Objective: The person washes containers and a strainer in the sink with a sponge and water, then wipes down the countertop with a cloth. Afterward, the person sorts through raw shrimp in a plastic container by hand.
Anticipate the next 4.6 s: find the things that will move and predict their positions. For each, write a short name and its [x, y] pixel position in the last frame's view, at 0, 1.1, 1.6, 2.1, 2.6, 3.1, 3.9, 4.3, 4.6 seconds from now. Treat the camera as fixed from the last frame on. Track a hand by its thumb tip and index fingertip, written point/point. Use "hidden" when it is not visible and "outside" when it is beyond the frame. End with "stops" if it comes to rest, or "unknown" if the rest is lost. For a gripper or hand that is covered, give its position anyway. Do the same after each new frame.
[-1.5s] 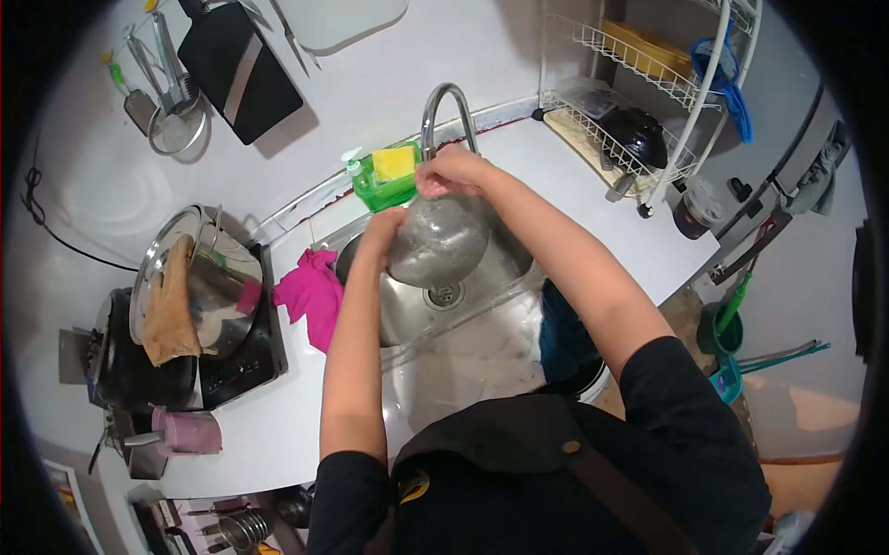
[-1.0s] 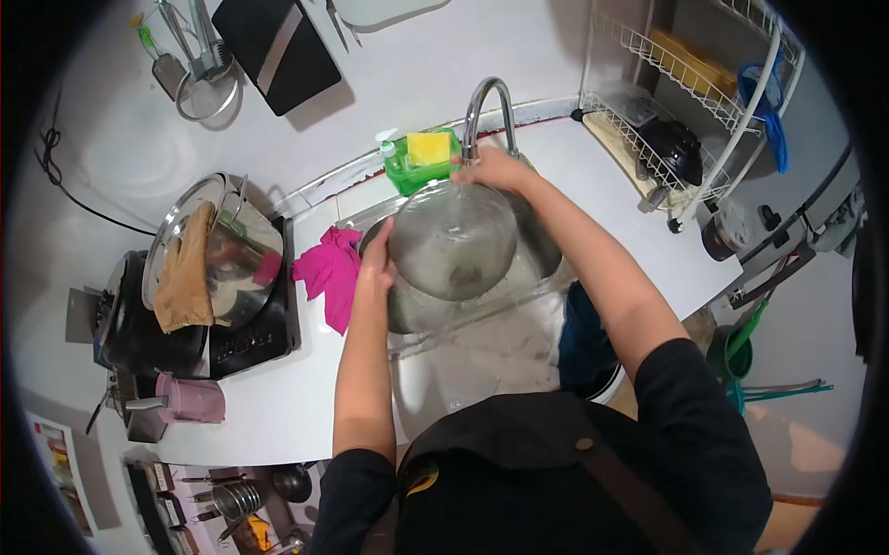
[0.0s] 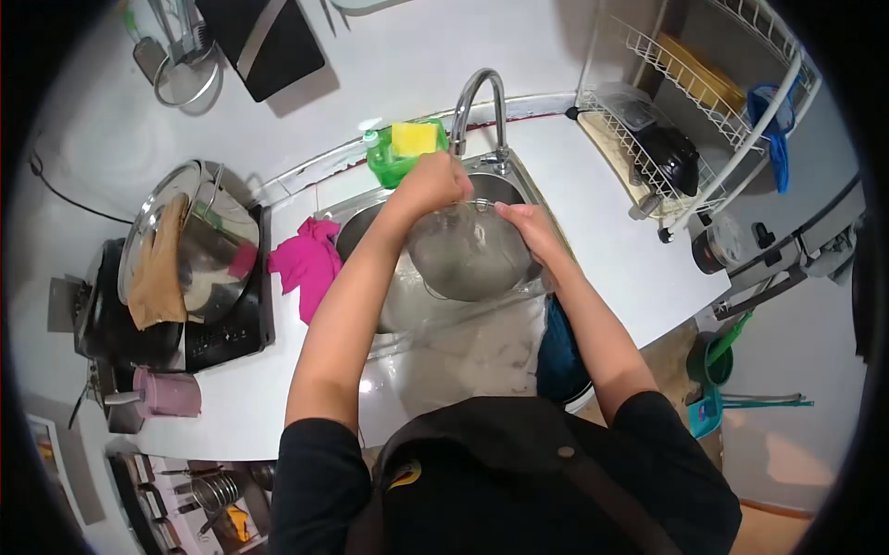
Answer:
round metal mesh strainer: [469, 251] [462, 256] [460, 257] [463, 255] [468, 259] [424, 245] outside outside outside
left hand: [462, 191]/[465, 189] [457, 211]/[460, 203] [477, 216]/[457, 224] [469, 214]/[458, 216] [456, 222]/[451, 225] [424, 169]/[425, 169] unknown
right hand: [500, 207]/[503, 226] [493, 211]/[490, 225] [492, 208]/[490, 221] [492, 204]/[488, 219] [483, 209]/[491, 228] [462, 177]/[461, 203] [449, 201]/[445, 206] [475, 191]/[470, 196] [459, 190]/[454, 195]

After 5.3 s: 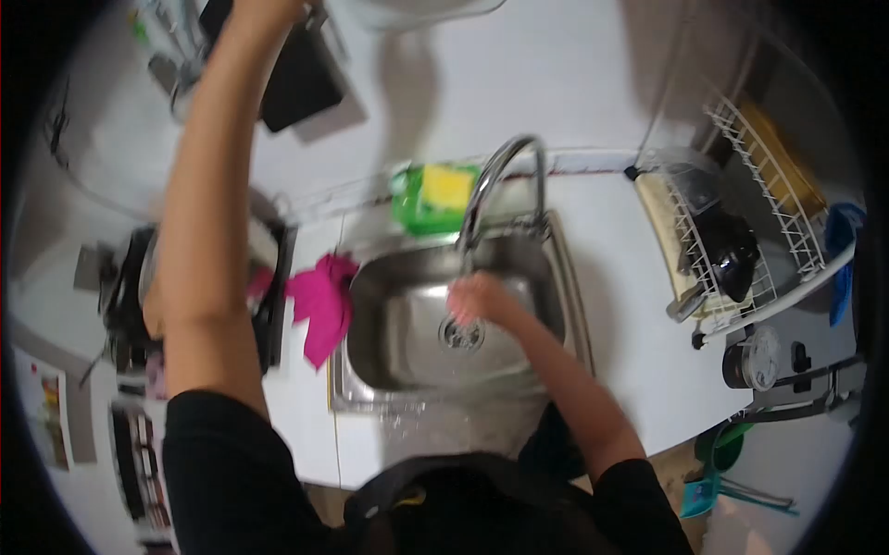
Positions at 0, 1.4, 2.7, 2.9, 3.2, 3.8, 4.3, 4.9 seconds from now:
pink cloth: [322, 304] [355, 448] [596, 206] [576, 212] [585, 293] [469, 349] [390, 234] [578, 188]
dark teal cloth: [551, 444] [551, 444] [666, 425] [678, 333] [615, 242] [627, 243] stops
green soap dispenser caddy with yellow sponge: [438, 198] [438, 198] [438, 198] [438, 198] [438, 198] [438, 198] [452, 309] [504, 313]
left hand: outside [350, 471]/[357, 436] [605, 203]/[590, 177] [578, 208]/[555, 185] [585, 302]/[582, 283] [475, 323]/[477, 314] [409, 182]/[413, 192] [554, 192]/[577, 187]
right hand: [452, 287]/[453, 305] [454, 264]/[448, 280] [681, 413]/[700, 390] [692, 325]/[709, 299] [606, 237]/[609, 224] [468, 201]/[464, 203] [492, 317]/[487, 294] [545, 323]/[548, 296]

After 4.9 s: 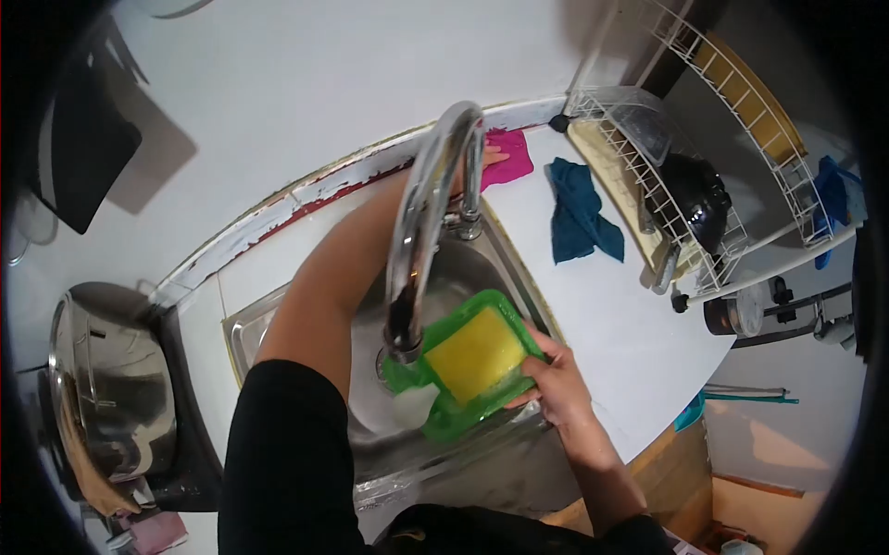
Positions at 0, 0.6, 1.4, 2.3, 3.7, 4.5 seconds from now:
pink cloth: [504, 157] [212, 302] [290, 299] [427, 379] [405, 350] [448, 383]
green soap dispenser caddy with yellow sponge: [465, 365] [344, 290] [349, 202] [319, 223] stops
left hand: [475, 169]/[503, 156] [192, 296]/[192, 285] [289, 317]/[285, 296] [423, 315]/[419, 309] [374, 336]/[372, 332] [433, 319]/[433, 312]
right hand: [522, 361]/[513, 320] [395, 271]/[373, 249] [395, 194]/[383, 171] [385, 328]/[389, 326] [387, 301]/[406, 314] [440, 363]/[438, 308]

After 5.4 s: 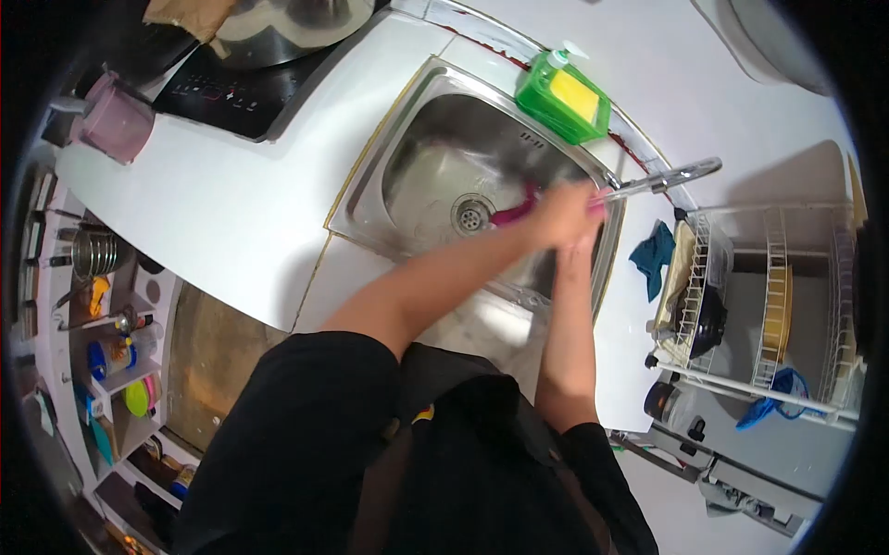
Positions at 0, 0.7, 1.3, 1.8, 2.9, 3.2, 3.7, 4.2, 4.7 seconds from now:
pink cloth: [518, 210] [552, 218] [518, 191] [549, 148] [521, 169] [564, 114] [517, 104] [537, 119] [566, 199]
left hand: [601, 219]/[591, 203] [596, 164]/[592, 154] [565, 212]/[567, 194] [598, 184]/[590, 172] [527, 116]/[529, 132] [582, 110]/[569, 122] [519, 156]/[514, 152] [533, 177]/[555, 163] [599, 179]/[598, 194]
right hand: [606, 204]/[589, 193] [600, 164]/[571, 159] [595, 180]/[598, 178] [595, 210]/[567, 170] [508, 148]/[515, 145] [539, 105]/[537, 117] [451, 59]/[496, 71] [550, 87]/[520, 99] [623, 150]/[573, 106]

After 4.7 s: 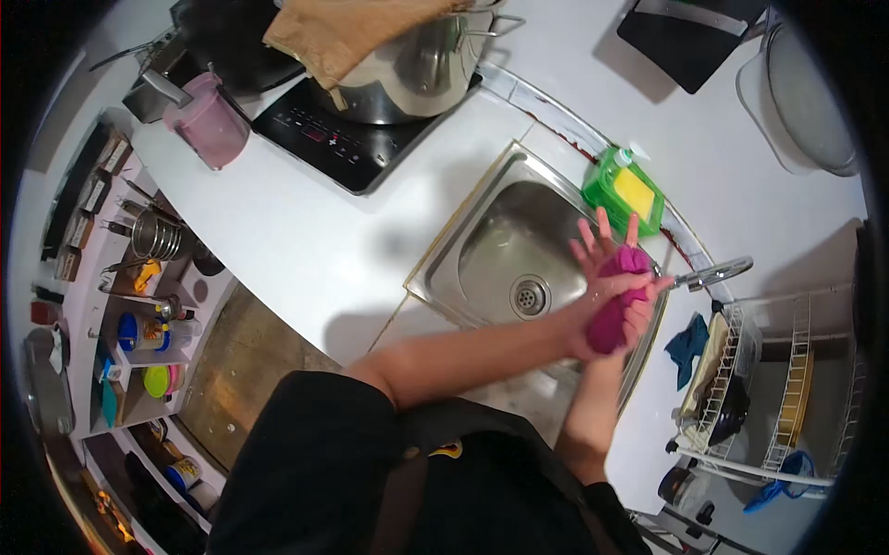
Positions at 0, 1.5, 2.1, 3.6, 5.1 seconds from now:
pink cloth: [618, 298] hidden hidden [319, 283] [316, 268]
left hand: [646, 283]/[644, 296] [673, 395]/[664, 370] [583, 343]/[583, 338] [210, 276]/[230, 257] [355, 304]/[373, 270]
right hand: [669, 257]/[633, 214] [654, 223]/[653, 268] [541, 241]/[562, 268] [421, 315]/[441, 305] [550, 310]/[552, 299]

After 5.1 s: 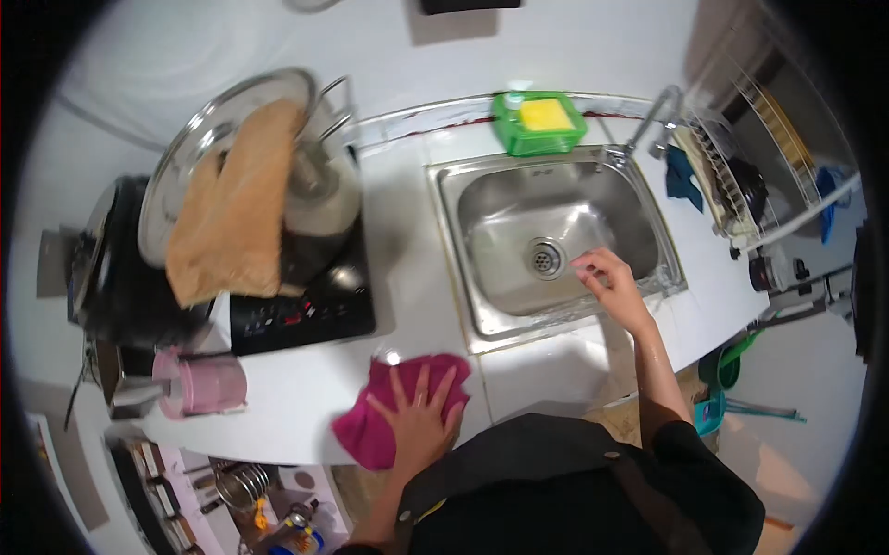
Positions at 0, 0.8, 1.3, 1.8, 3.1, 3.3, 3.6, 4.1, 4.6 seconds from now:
pink cloth: [400, 408] [570, 250] [632, 357] [635, 379] [636, 370] stops
yellow plastic container of raw shrimp: [778, 128] [788, 133] [765, 115] hidden [600, 286] [513, 381] [462, 382] [494, 342] [597, 255]
left hand: [451, 402]/[438, 369] [556, 216]/[550, 189] [650, 362]/[654, 338] [567, 428]/[570, 408] [536, 455]/[538, 437] [508, 491]/[506, 477] [468, 507]/[461, 495] [441, 450]/[448, 445] [646, 278]/[587, 245]
right hand: [582, 275]/[576, 266] [816, 170]/[819, 163] [789, 128]/[791, 128] [815, 143]/[820, 146] [707, 331]/[719, 326] [610, 411]/[619, 408] [554, 428]/[556, 421] [594, 390]/[592, 391] [687, 284]/[691, 256]

